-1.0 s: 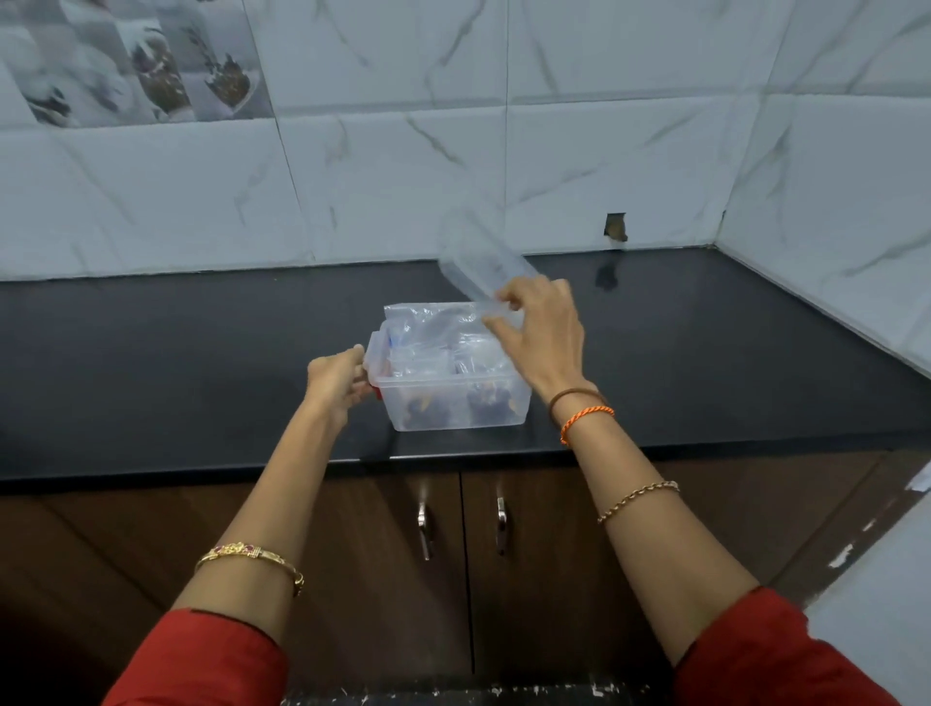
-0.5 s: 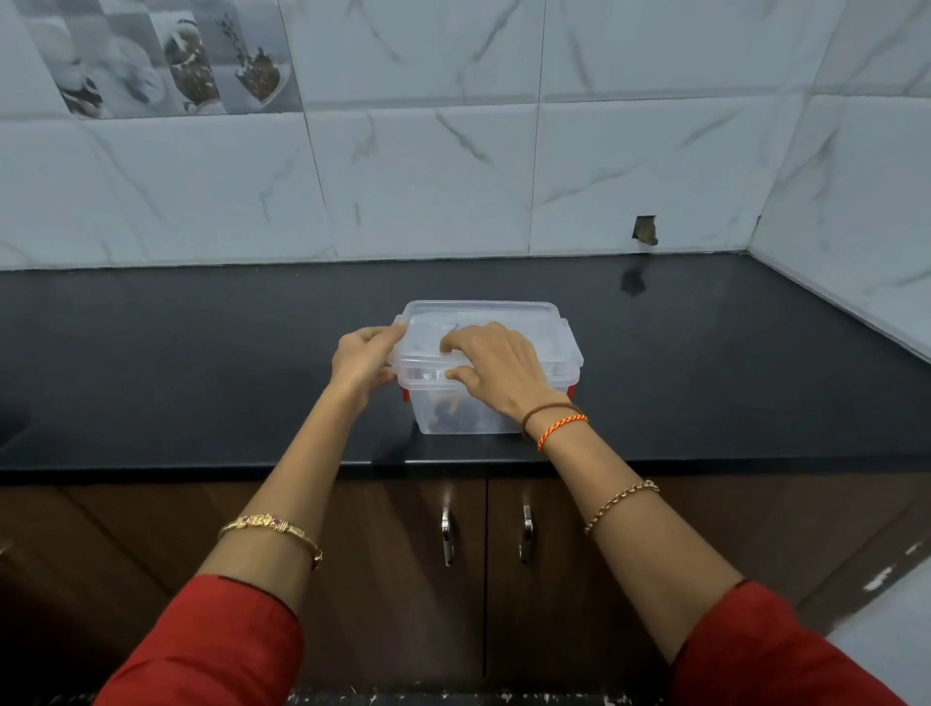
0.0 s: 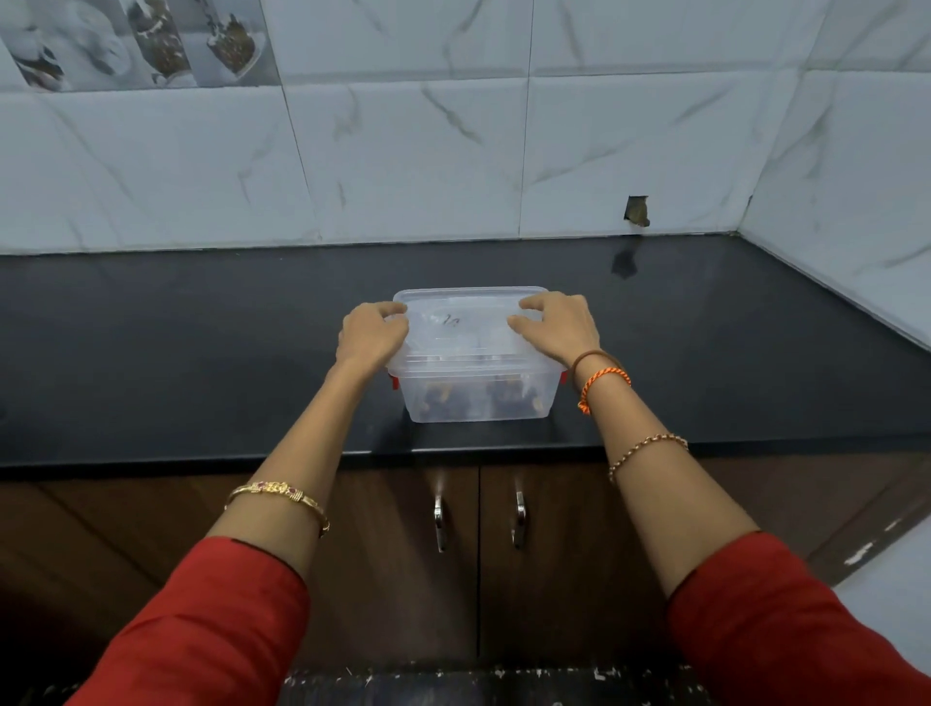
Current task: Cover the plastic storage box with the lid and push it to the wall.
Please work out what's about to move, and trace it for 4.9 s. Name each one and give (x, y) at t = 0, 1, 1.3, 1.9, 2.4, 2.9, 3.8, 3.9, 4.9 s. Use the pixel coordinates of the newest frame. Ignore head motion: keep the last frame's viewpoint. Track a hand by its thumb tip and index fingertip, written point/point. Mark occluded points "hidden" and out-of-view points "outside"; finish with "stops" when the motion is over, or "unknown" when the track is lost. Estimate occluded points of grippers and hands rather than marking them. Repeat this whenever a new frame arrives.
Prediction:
clear plastic storage box with red latches: (477, 381) (478, 381) (478, 381) (477, 381) (479, 382) (490, 255) (499, 256) (496, 255) (494, 246)
clear plastic lid: (473, 325) (477, 333) (479, 332) (477, 331) (477, 332) (493, 204) (500, 221) (498, 220) (493, 212)
left hand: (391, 321)/(402, 300) (404, 326)/(405, 344) (407, 325)/(398, 339) (405, 327)/(394, 338) (398, 324)/(390, 348) (437, 195)/(424, 186) (454, 221)/(441, 209) (453, 220)/(442, 208) (451, 211)/(435, 214)
right hand: (511, 313)/(520, 301) (539, 322)/(549, 325) (535, 325)/(543, 337) (546, 313)/(569, 323) (555, 310)/(558, 330) (561, 186)/(557, 188) (545, 208)/(544, 212) (545, 209)/(545, 211) (539, 205)/(546, 217)

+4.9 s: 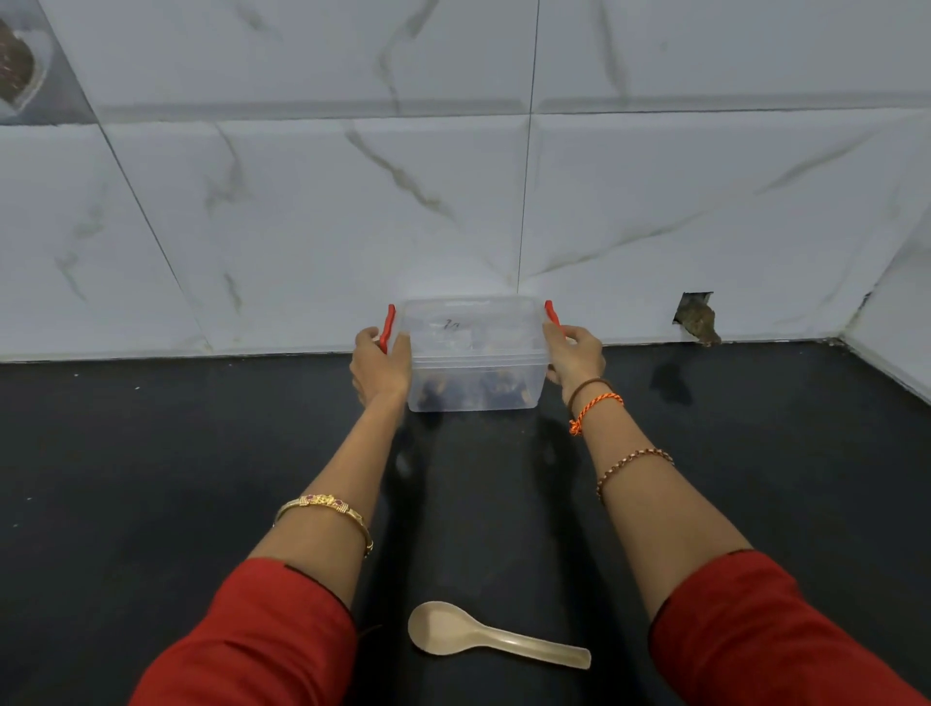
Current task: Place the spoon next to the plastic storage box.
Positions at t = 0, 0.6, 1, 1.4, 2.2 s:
beige spoon: (492, 638) (484, 634) (498, 596) (591, 450) (569, 401)
left hand: (400, 332)/(376, 330) (377, 457)/(364, 441) (365, 496)/(362, 486) (412, 471)/(398, 456) (435, 425)/(425, 410)
right hand: (546, 317)/(557, 329) (474, 667)/(485, 605) (503, 614)/(508, 598) (588, 449)/(599, 454) (566, 398)/(581, 402)

